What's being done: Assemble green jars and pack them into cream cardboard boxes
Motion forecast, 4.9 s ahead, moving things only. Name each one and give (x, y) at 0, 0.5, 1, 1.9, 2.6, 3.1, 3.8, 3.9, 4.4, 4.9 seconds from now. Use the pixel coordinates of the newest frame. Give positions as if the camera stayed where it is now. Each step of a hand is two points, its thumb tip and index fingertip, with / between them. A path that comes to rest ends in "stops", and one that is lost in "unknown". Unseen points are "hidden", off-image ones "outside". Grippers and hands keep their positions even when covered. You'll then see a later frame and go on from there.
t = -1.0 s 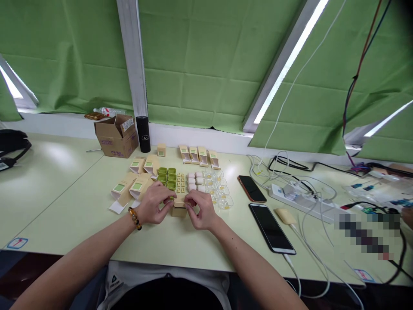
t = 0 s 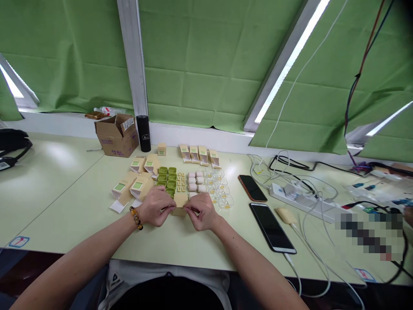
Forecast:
cream cardboard box: (180, 205) (180, 203) (182, 204) (182, 202) (178, 176) (166, 148) (162, 152) stops
left hand: (174, 207)/(174, 210) (169, 195)/(175, 193) (167, 197)/(176, 194) (177, 207)/(187, 191) (178, 174)/(176, 160) (167, 151)/(167, 143) (161, 156)/(162, 147) (161, 156)/(162, 148) (161, 156)/(162, 150) (163, 152)/(163, 138)
right hand: (186, 210)/(187, 214) (188, 210)/(189, 205) (190, 209)/(194, 204) (199, 195)/(202, 195) (200, 195)/(202, 198) (195, 200)/(195, 202) (192, 203)/(193, 206) stops

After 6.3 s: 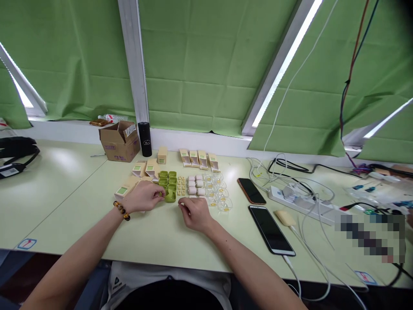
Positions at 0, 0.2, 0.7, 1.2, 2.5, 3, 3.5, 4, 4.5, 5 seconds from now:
green jar base: (160, 197) (174, 186) (185, 191) (187, 192) (176, 182) (176, 183) (174, 182) (179, 188) (181, 191) (181, 193)
small cream plastic insert: (183, 193) hidden hidden hidden hidden (183, 193) (186, 195) (189, 191) (192, 190) (186, 193)
left hand: (162, 198)/(161, 200) (174, 190)/(170, 191) (180, 188)/(178, 193) (184, 192)/(182, 190) (176, 188)/(175, 174) (175, 188)/(176, 175) (175, 189)/(172, 175) (183, 197)/(180, 181) (185, 199)/(183, 184) (187, 201)/(182, 186)
right hand: (182, 206)/(179, 206) (185, 201)/(183, 194) (185, 198)/(189, 185) (185, 199)/(191, 188) (188, 199)/(183, 198) (188, 200)/(183, 201) (189, 197)/(182, 195) (194, 195)/(190, 190) (194, 192)/(191, 190) (189, 196)/(184, 193)

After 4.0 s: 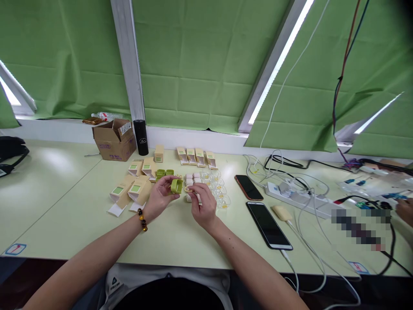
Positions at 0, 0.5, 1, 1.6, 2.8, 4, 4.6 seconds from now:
green jar base: (177, 186) (179, 189) (178, 191) (179, 194) (178, 188) (183, 189) (186, 186)
left hand: (181, 196)/(177, 179) (183, 197)/(181, 182) (185, 199)/(179, 184) (186, 200)/(181, 187) (182, 196)/(180, 182) (175, 186)/(174, 189) (176, 188)/(175, 178)
right hand: (193, 193)/(187, 188) (192, 190)/(189, 188) (187, 194)/(182, 191) (186, 194)/(182, 193) (188, 198)/(186, 185) (184, 195)/(184, 182) (188, 192)/(188, 177)

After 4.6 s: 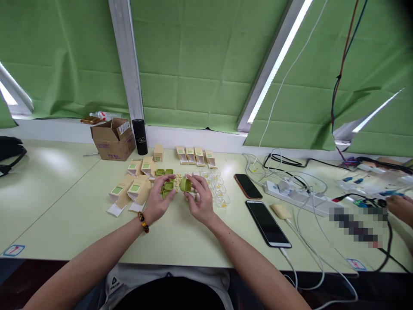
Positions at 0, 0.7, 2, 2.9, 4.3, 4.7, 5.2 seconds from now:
green jar base: (186, 185) (182, 188) (181, 189) (177, 190) (174, 180) (169, 180) (166, 179)
white rounded jar insert: hidden hidden hidden hidden (190, 197) (189, 196) (187, 185)
right hand: (188, 192)/(187, 176) (186, 195)/(182, 188) (186, 196)/(180, 190) (185, 196)/(182, 182) (195, 183)/(192, 182) (191, 201)/(190, 192) (191, 189)/(186, 186)

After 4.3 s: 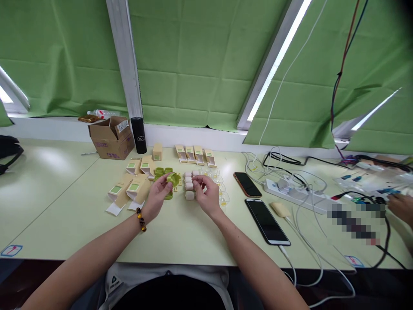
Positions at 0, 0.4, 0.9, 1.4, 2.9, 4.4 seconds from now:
white rounded jar insert: (190, 195) (188, 195) (186, 184) (188, 184) (185, 185) (177, 185)
left hand: (173, 182)/(174, 175) (167, 180)/(169, 180) (164, 178)/(166, 179) (167, 180)/(170, 174) (179, 193)/(178, 180) (177, 186)/(178, 176)
right hand: (194, 182)/(192, 181) (190, 200)/(189, 191) (190, 188)/(185, 184) (189, 189)/(190, 181) (184, 186)/(183, 184) (180, 195)/(182, 180)

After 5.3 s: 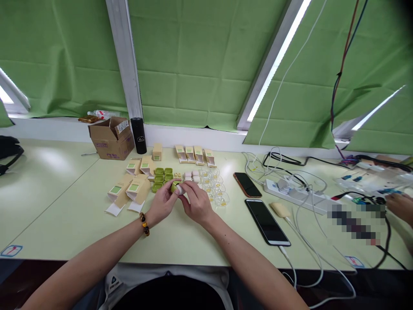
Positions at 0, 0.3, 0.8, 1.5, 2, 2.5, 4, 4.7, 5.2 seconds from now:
left hand: (180, 188)/(181, 180) (179, 190)/(180, 180) (183, 191)/(182, 181) (180, 188)/(182, 185) (180, 188)/(183, 184) (175, 186)/(175, 176) (180, 193)/(175, 180) (177, 188)/(172, 175) (174, 185)/(170, 175)
right hand: (181, 194)/(178, 183) (181, 195)/(177, 184) (181, 195)/(179, 179) (178, 194)/(178, 182) (179, 194)/(179, 182) (182, 192)/(183, 180) (185, 191)/(189, 176) (220, 184)/(215, 185) (224, 193)/(223, 197)

